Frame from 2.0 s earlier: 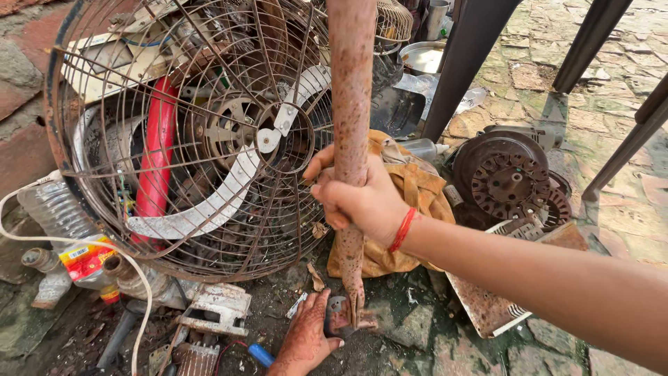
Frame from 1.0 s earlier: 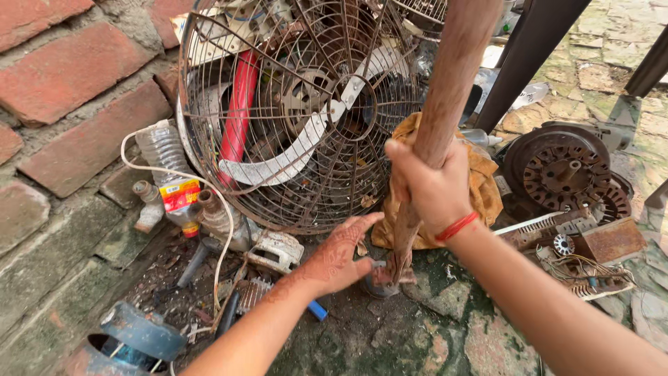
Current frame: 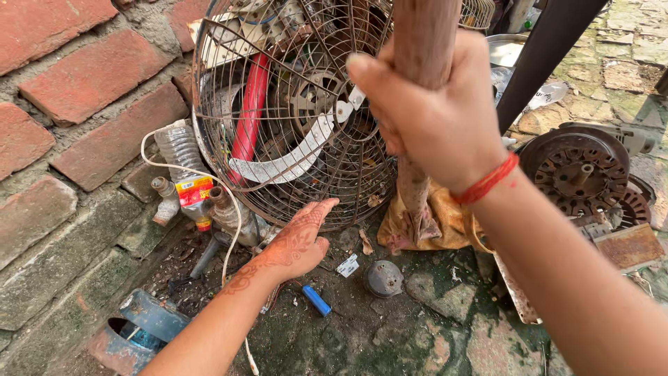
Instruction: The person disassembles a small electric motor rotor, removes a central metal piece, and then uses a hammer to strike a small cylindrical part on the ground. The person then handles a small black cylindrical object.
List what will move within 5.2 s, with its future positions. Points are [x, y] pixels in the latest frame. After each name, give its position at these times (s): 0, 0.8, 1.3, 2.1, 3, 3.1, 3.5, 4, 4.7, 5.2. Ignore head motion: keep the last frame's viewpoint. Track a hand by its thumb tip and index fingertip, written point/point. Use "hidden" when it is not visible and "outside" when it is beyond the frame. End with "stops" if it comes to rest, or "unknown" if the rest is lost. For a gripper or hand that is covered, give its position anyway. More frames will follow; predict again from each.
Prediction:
rusty pink metal pipe: [420, 115] [417, 128] [401, 129] [445, 136] [425, 152] [428, 151] [425, 150] stops
small round black motor: [383, 279] [383, 279] [383, 279] [383, 279] [383, 279] [383, 279] [383, 279] [372, 262] [368, 246] [363, 246]
left hand: [323, 242]/[334, 198] [326, 247]/[333, 207] [322, 251]/[328, 210] [327, 255]/[330, 217] [332, 260]/[336, 226] [331, 261]/[336, 226] [332, 258]/[339, 222] [322, 264]/[334, 238] [387, 272]/[364, 231] [382, 279]/[362, 225]
right hand: [374, 99]/[395, 137] [380, 115]/[369, 93] [370, 130]/[359, 104] [415, 124]/[407, 113] [415, 160]/[429, 145] [418, 160]/[437, 134] [414, 151]/[400, 130] [384, 290]/[363, 250] [371, 286]/[368, 238] [383, 265]/[360, 230]

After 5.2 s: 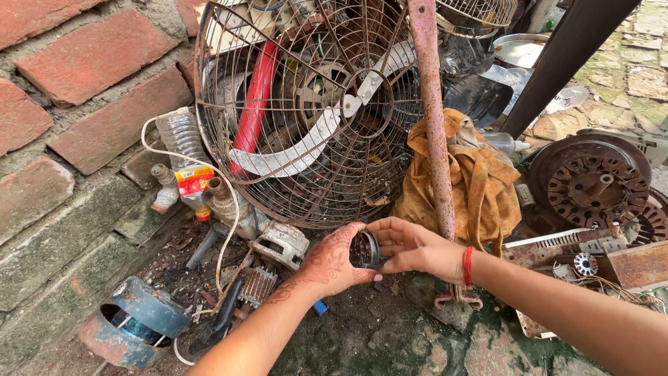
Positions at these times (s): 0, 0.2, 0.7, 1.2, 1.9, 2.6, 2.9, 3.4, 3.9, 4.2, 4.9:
small round black motor: [363, 251] [367, 249] [371, 256] [372, 258] [372, 260] [376, 262] [376, 264] [367, 257] [369, 256] [375, 257] [375, 256]
left hand: [382, 282]/[365, 225] [382, 280]/[362, 227] [364, 290]/[364, 230] [372, 288]/[364, 220] [377, 282]/[375, 236] [373, 291]/[365, 222] [373, 294]/[368, 232] [374, 291]/[357, 228] [383, 280]/[367, 225] [382, 278]/[375, 219] [373, 281]/[372, 208]
right hand: [384, 267]/[363, 230] [373, 248]/[369, 234] [388, 241]/[377, 228] [389, 245]/[376, 232] [382, 248]/[370, 238] [391, 255]/[374, 239] [395, 260]/[374, 242] [392, 272]/[381, 252] [389, 277]/[382, 249] [389, 277]/[382, 249] [388, 248]/[374, 230]

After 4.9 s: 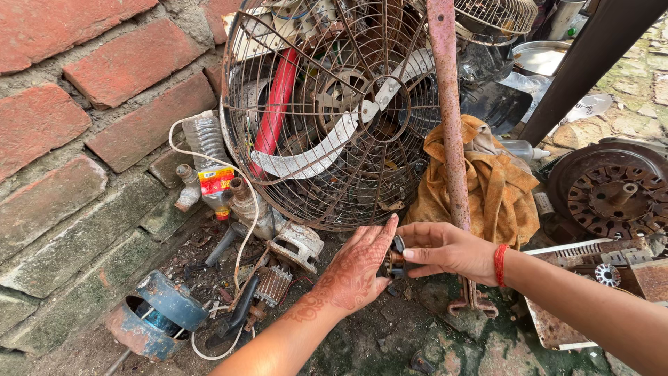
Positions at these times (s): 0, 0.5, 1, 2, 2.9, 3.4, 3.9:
small round black motor: [396, 257] [396, 255] [398, 262] [399, 269] [387, 241] [391, 248] [401, 247]
left hand: [390, 284]/[392, 211] [409, 286]/[392, 227] [406, 291]/[389, 242] [388, 295]/[397, 254] [407, 251]/[378, 226] [393, 265]/[382, 228] [383, 276]/[390, 232]
right hand: [406, 251]/[392, 233] [415, 272]/[399, 229] [414, 279]/[391, 240] [407, 262]/[394, 246] [405, 254]/[395, 222] [401, 262]/[391, 223] [416, 258]/[400, 232]

